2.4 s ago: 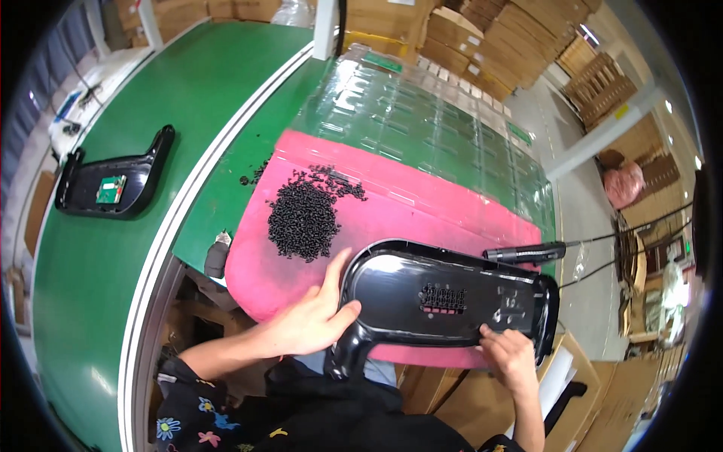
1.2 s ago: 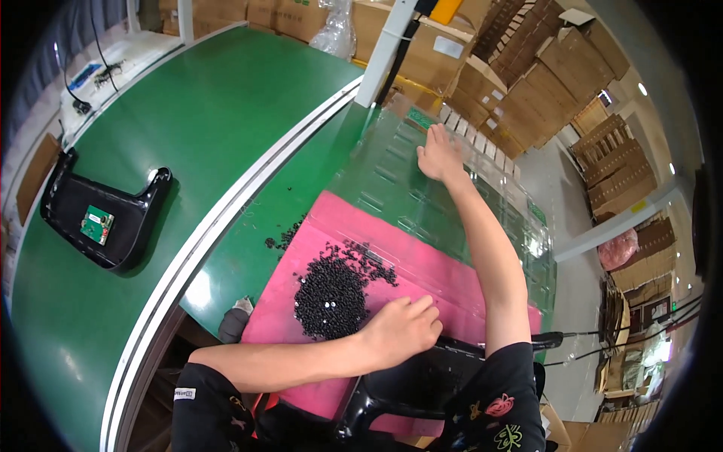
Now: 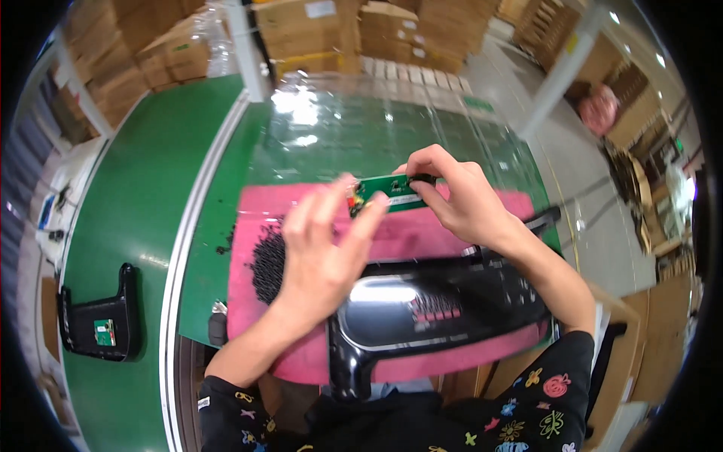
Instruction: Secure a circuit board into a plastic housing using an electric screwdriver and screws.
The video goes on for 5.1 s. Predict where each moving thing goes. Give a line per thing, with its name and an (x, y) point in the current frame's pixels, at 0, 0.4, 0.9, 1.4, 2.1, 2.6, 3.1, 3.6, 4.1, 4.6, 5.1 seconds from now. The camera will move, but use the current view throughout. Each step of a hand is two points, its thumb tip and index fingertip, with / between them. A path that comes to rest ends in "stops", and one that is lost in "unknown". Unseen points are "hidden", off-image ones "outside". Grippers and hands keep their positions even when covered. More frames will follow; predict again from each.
green circuit board: (390, 193) (442, 290) (451, 299) (424, 306) (417, 284) (413, 286) stops
black electric screwdriver: (533, 224) (533, 224) (533, 224) (533, 224) (533, 224) (533, 224) (533, 224) (493, 221) (472, 206) (452, 247) (471, 262)
left hand: (358, 239)/(375, 197) (373, 290)/(408, 256) (393, 310)/(424, 258) (380, 324)/(399, 283) (375, 314)/(387, 272) (376, 312)/(389, 271) (379, 310)/(387, 273) (298, 225)/(296, 214) (296, 217)/(299, 206) (382, 265)/(389, 255) (387, 278)/(393, 268)
right hand: (418, 184)/(412, 166) (461, 279)/(463, 265) (491, 282)/(495, 266) (453, 334)/(456, 289) (448, 307)/(447, 268) (447, 308)/(446, 270) (453, 308)/(451, 269) (522, 201)/(527, 190) (491, 176)/(486, 164) (526, 240)/(511, 214) (539, 272)/(543, 246)

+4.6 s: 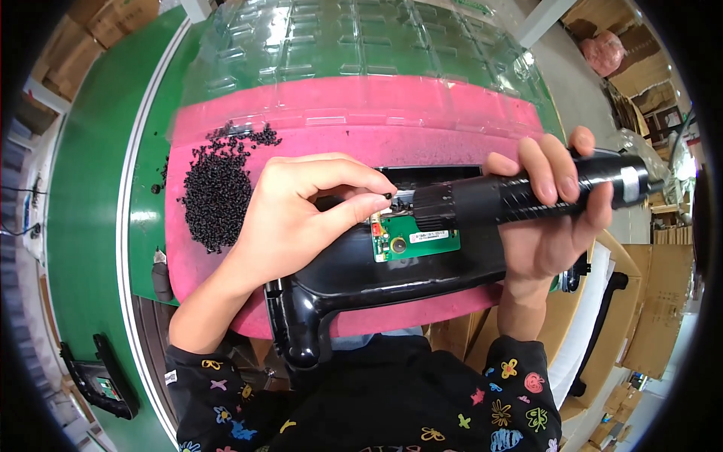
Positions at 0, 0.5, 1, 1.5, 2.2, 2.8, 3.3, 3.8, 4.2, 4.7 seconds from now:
black electric screwdriver: (525, 194) (546, 224) (578, 238) (573, 216) (568, 191) (543, 224) (528, 241) (527, 244) (520, 246) (515, 237)
left hand: (374, 205)/(385, 188) (382, 223)/(392, 207) (375, 222)/(380, 214) (364, 227)/(387, 219) (344, 235)/(383, 224) (389, 232)/(407, 209) (390, 236)/(400, 212) (386, 232)/(399, 217) (386, 240)/(401, 225) (371, 197)/(363, 194)
right hand: (611, 189)/(588, 141) (630, 251)/(631, 206) (640, 259)/(628, 199) (623, 228)/(586, 169) (549, 191)/(523, 149) (632, 243)/(616, 192) (610, 298)/(608, 222) (602, 303)/(602, 221) (586, 314)/(587, 225) (563, 296)/(558, 213)

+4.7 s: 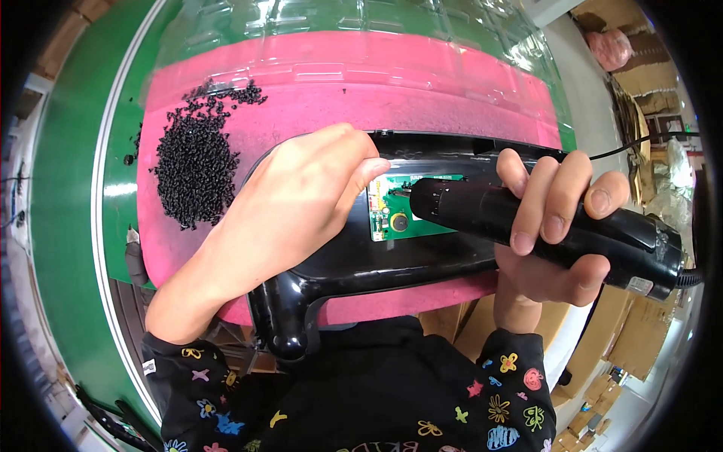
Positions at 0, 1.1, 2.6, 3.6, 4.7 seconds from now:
black electric screwdriver: (542, 226) (556, 212) (546, 252) (559, 247) (600, 240)
left hand: (371, 164)/(361, 161) (378, 219)/(365, 204) (357, 190)/(397, 155) (378, 223)/(454, 203) (370, 228)/(420, 177)
right hand: (599, 305)/(603, 207) (629, 253)/(601, 190) (437, 396)/(469, 260) (651, 303)/(638, 238) (628, 288)/(623, 220)

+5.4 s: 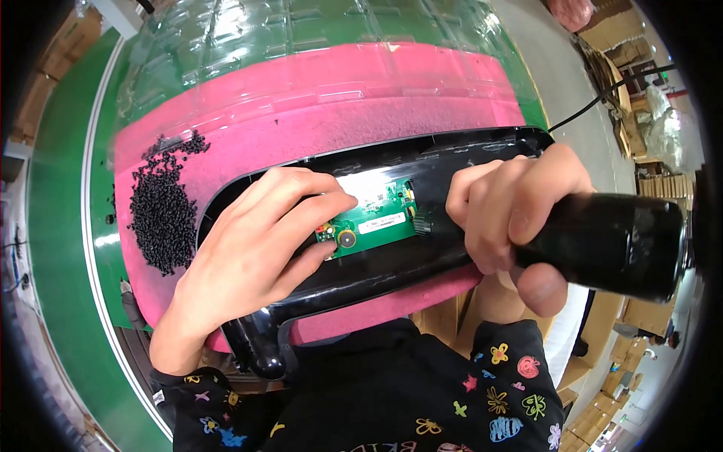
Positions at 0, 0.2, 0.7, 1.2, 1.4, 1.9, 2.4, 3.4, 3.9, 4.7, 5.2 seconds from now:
black plastic housing: (378, 226) (378, 226) (375, 223) (377, 236) (402, 214) (439, 179) outside (53, 323) (93, 395) stops
green circuit board: (367, 219) (367, 219) (367, 219) (365, 243) (346, 247) (341, 273) (158, 315) (58, 325) (100, 399) stops
black electric screwdriver: (559, 237) (557, 233) (556, 213) (471, 87) (478, 93) stops
black plastic housing: hidden hidden hidden hidden hidden (553, 310) (553, 310) (568, 320) (587, 308) (643, 258) (401, 251)
left hand: (320, 248)/(346, 202) (307, 230)/(326, 192) (277, 193)/(282, 151) (283, 215)/(277, 198) (277, 207)/(266, 190) (251, 188)/(269, 154) (92, 326)/(82, 323) (47, 304)/(57, 308) (45, 231)/(46, 219) (314, 215)/(327, 199) (299, 225)/(288, 197)
right hand: (520, 317)/(536, 216) (501, 323)/(516, 231) (555, 275)/(530, 193) (531, 100)/(532, 78) (474, 124)/(572, 75) (307, 313)/(354, 376) (616, 229)/(655, 234) (583, 294)/(599, 295) (578, 300)/(582, 302) (647, 308)/(647, 301) (469, 293)/(452, 261)

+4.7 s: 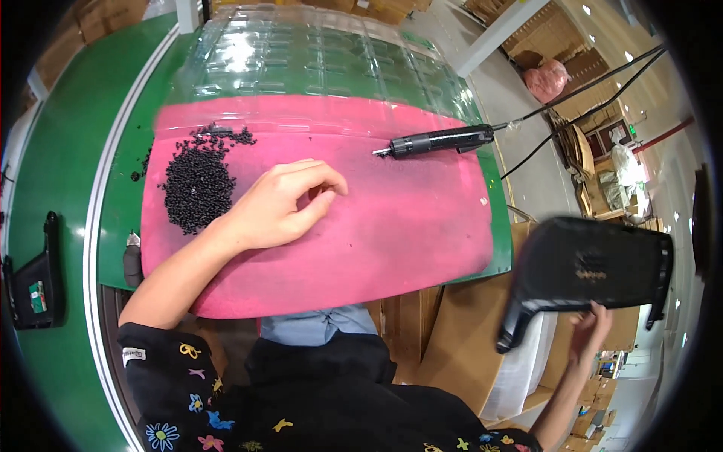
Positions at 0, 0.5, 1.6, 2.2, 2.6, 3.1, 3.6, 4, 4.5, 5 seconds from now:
black plastic housing: (587, 271) (372, 255) (361, 240) (351, 233) stops
green circuit board: (420, 46) (420, 46) (416, 19) (374, 154) (377, 186) (368, 197) (350, 231) (346, 217) stops
left hand: (323, 198)/(335, 189) (310, 206)/(302, 189) (289, 192)/(284, 176) (336, 168)/(353, 124) (335, 193)/(350, 170) (310, 229)/(338, 164) (303, 257)/(319, 209) (301, 245)/(315, 197) stops
right hand: (596, 304)/(596, 300) (428, 272)/(414, 251) (439, 44)/(429, 21) (419, 144)/(416, 125) (434, 170)/(431, 153) (425, 173)/(414, 165) (390, 255)/(388, 208) (384, 239)/(384, 196) stops

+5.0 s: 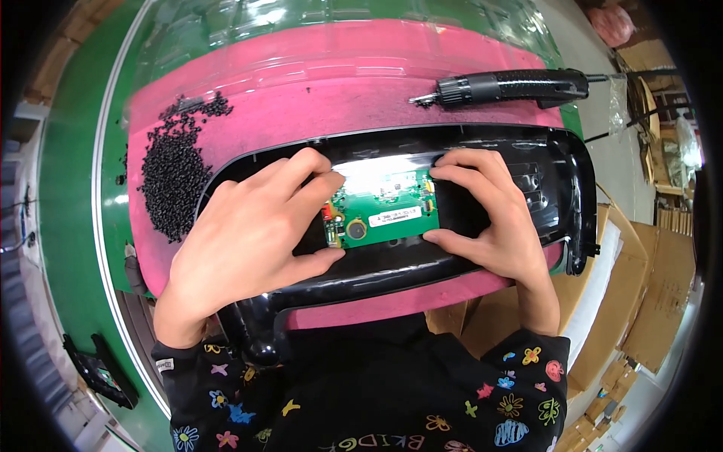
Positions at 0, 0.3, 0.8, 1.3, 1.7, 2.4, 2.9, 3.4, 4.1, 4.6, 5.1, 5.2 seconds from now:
black electric screwdriver: (511, 88) (511, 88) (517, 84) (505, 33) (566, 141) (564, 180) (544, 238) (532, 259) (549, 260) (579, 192) (567, 183) (566, 170)
left hand: (317, 249)/(331, 180) (328, 242)/(332, 178) (214, 113)/(207, 97) (204, 111)/(205, 98) (307, 177)/(296, 167) (324, 191)/(328, 178) (344, 226)/(343, 205) (350, 227)/(349, 199) (316, 205)/(301, 213) (317, 188)/(340, 166) (294, 216)/(338, 205) (289, 216)/(334, 204)
right hand: (438, 232)/(441, 174) (444, 232)/(443, 167) (574, 97)/(582, 67) (497, 10)/outside (673, 138)/(650, 81) (554, 186)/(543, 115) (640, 306)/(645, 201) (621, 349)/(644, 242) (611, 326)/(624, 205) (583, 196)/(573, 113) (518, 175)/(528, 119) (504, 171)/(511, 111)

